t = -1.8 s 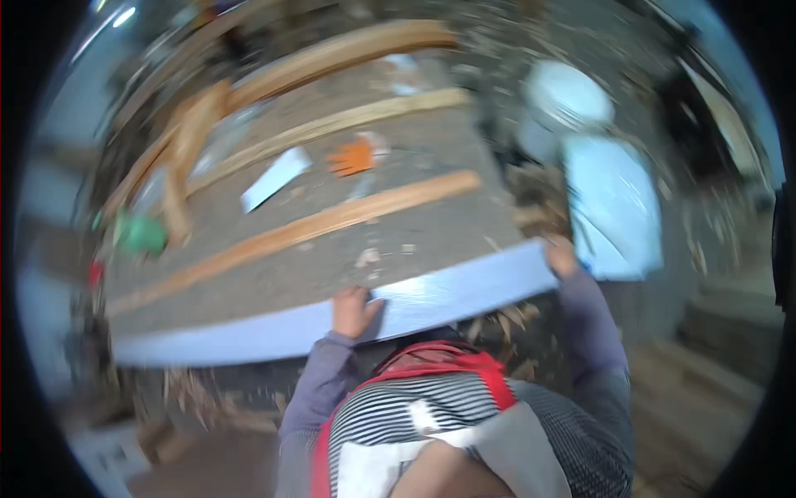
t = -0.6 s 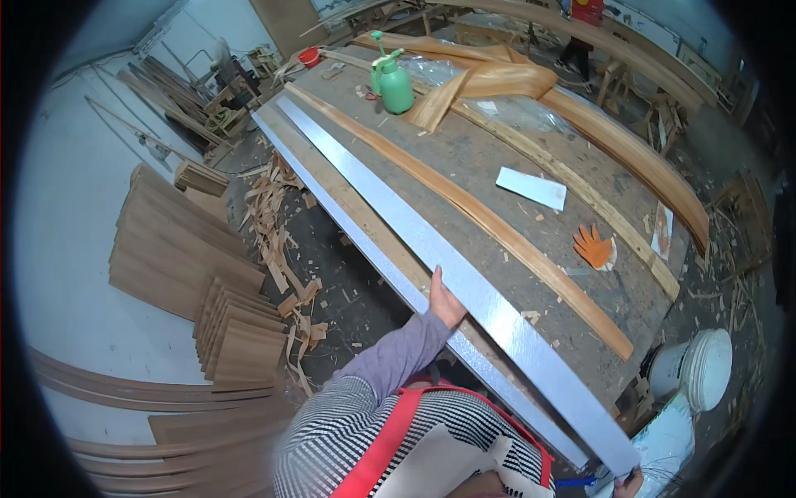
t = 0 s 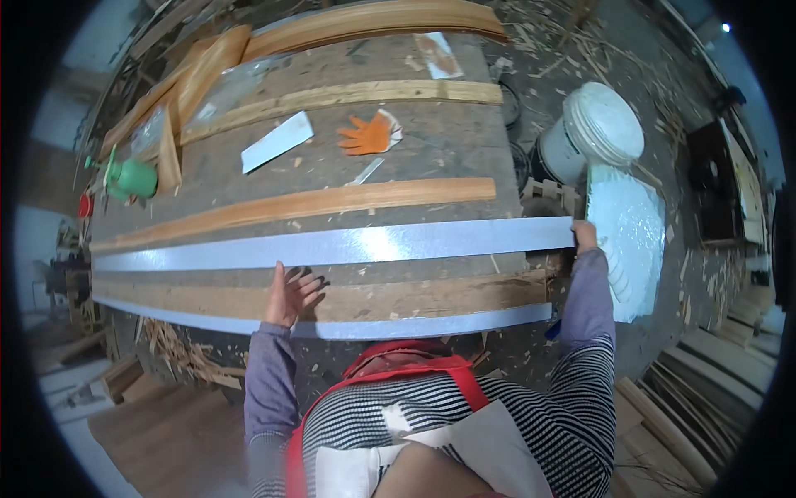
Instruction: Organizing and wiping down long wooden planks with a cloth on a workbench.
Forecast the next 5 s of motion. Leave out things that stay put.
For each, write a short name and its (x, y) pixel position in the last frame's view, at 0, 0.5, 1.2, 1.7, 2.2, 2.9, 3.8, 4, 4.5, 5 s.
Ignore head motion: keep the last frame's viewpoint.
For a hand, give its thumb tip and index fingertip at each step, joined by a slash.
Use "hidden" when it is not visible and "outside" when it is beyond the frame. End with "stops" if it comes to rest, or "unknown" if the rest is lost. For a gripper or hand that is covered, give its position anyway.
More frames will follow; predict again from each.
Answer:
thin wood veneer strip: (292, 205) (292, 205) (277, 207) (280, 210) (275, 223) (247, 229) (182, 243) (217, 230) (232, 228) (204, 322)
left hand: (263, 271)/(287, 277) (308, 252)/(320, 257) (395, 200)/(390, 187) (391, 187)/(386, 185) (388, 185)/(384, 182) (375, 169)/(377, 159) (359, 227)/(354, 211) (333, 234)/(328, 216) (345, 258)/(353, 257) (139, 270)/(142, 251)
right hand: (544, 228)/(542, 226) (468, 202)/(468, 195) (477, 219)/(482, 210) (461, 230)/(461, 224) (454, 191)/(454, 188) (478, 195)/(482, 193) (404, 211)/(395, 202) (441, 250)/(457, 243) (446, 261)/(450, 253) (529, 345)/(534, 330)

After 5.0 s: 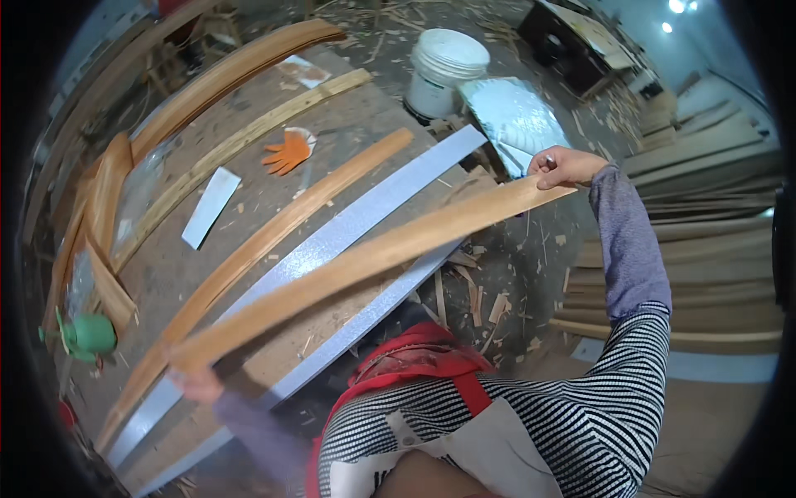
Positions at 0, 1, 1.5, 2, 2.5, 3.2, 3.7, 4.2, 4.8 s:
thin wood veneer strip: (292, 299) (359, 324) (354, 328) (310, 358) (288, 387) (299, 379) (254, 407) (195, 453) (191, 454)
left hand: (173, 368)/(167, 348) (212, 446)/(194, 438) (212, 428)/(198, 424) (212, 415)/(207, 407) (243, 417)/(238, 421) (243, 417)/(238, 420) (238, 420)/(233, 415) (152, 486)/(148, 478) (169, 467)/(168, 467)
right hand: (542, 188)/(537, 179) (508, 195)/(521, 183) (487, 213)/(505, 194) (509, 208)/(516, 197) (504, 200)/(514, 183) (503, 207)/(514, 191) (302, 411)/(282, 390) (271, 435)/(248, 419) (254, 450)/(235, 430)

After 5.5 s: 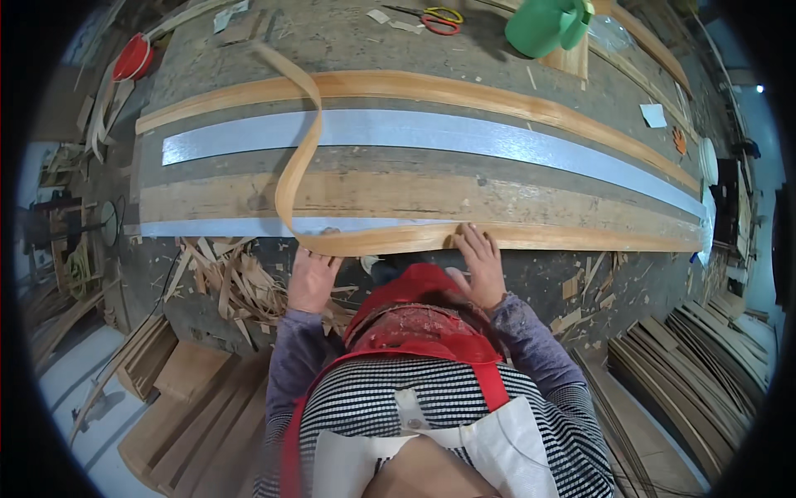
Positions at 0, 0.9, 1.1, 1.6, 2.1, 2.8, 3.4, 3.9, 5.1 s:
thin wood veneer strip: (417, 238) (397, 236) (364, 236) (309, 232) (280, 230) (351, 232) (463, 227) (576, 226) (660, 242)
thin wood veneer strip: (423, 87) (423, 87) (423, 87) (423, 87) (423, 87) (423, 87) (423, 87) (423, 87) (566, 117)
left hand: (310, 245)/(316, 231) (171, 237)/(170, 233) (178, 236)/(176, 232) (176, 233)/(173, 232) (195, 247)/(182, 224) (185, 253)/(170, 229) (176, 240)/(165, 213) (427, 176)/(428, 147) (674, 170)/(674, 162)
right hand: (450, 271)/(457, 236) (329, 265)/(323, 232) (310, 267)/(304, 233) (248, 268)/(235, 237) (202, 261)/(191, 238) (221, 266)/(207, 235) (473, 248)/(490, 228) (575, 246)/(591, 231) (695, 248)/(700, 244)

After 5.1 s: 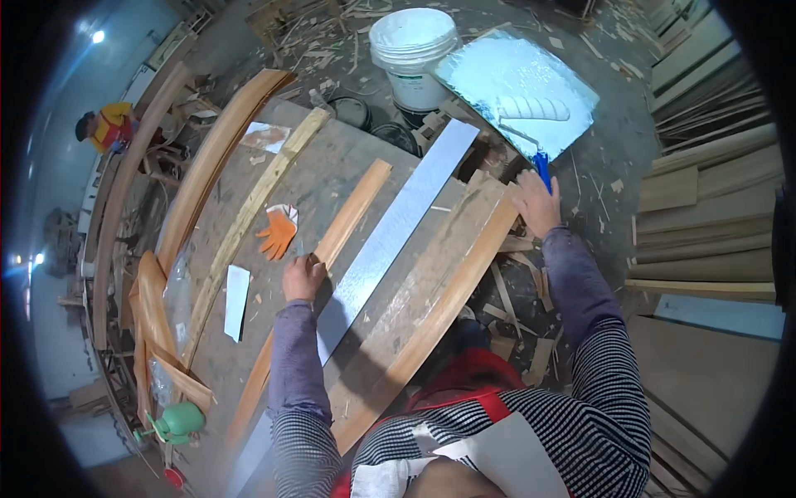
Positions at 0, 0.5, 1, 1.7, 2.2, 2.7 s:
thin wood veneer strip: (289, 311) (298, 292) (297, 296) (287, 331) (291, 326) (328, 352)
left hand: (315, 266)/(306, 258) (316, 261)/(307, 256) (309, 257)/(308, 252) (314, 266)/(309, 254) (264, 375)/(269, 353) (249, 451)/(241, 445)
right hand: (511, 202)/(514, 176) (499, 204)/(510, 188) (499, 201)/(506, 188) (378, 192)/(379, 194) (380, 156)/(385, 154) (463, 152)/(468, 147)

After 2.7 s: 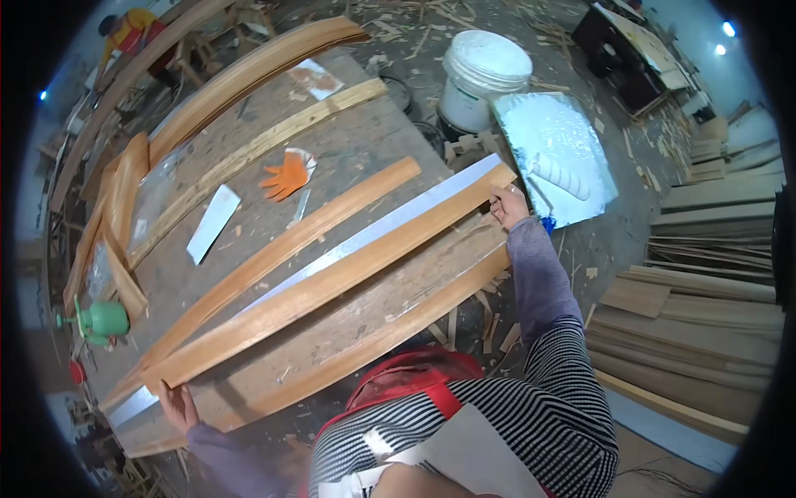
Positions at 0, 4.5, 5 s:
thin wood veneer strip: (280, 311) (343, 324) (342, 324)
left hand: (166, 383)/(159, 374) (219, 385)/(223, 388) (219, 392)/(224, 392)
right hand: (490, 186)/(497, 184) (485, 243)/(496, 222) (485, 242)/(496, 221)

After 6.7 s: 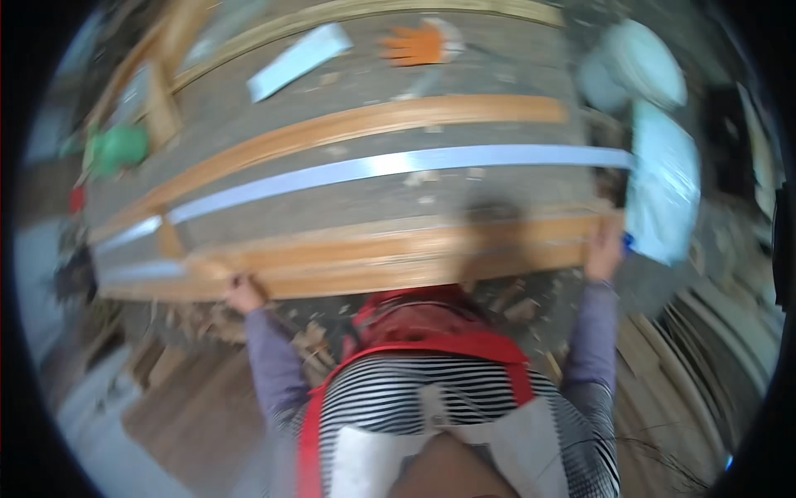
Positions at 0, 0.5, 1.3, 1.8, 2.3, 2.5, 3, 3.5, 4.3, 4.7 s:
thin wood veneer strip: (336, 254) (392, 243) (367, 245) (324, 245) (226, 260) (197, 272) (181, 268) (158, 270) (146, 269) (132, 269)
left hand: (252, 270)/(250, 271) (239, 260)/(238, 266) (238, 261)/(236, 265) (240, 262)/(236, 263) (185, 273)/(189, 260) (158, 281)/(160, 267) (150, 279)/(147, 273) (139, 272)/(138, 269) (116, 277)/(117, 273) (101, 283)/(100, 279)
right hand: (597, 234)/(609, 224) (590, 232)/(608, 221) (523, 254)/(535, 230) (423, 280)/(424, 251) (270, 291)/(259, 265) (242, 292)/(231, 266) (206, 294)/(195, 270) (176, 288)/(170, 267) (163, 283)/(159, 265) (130, 287)/(125, 273)

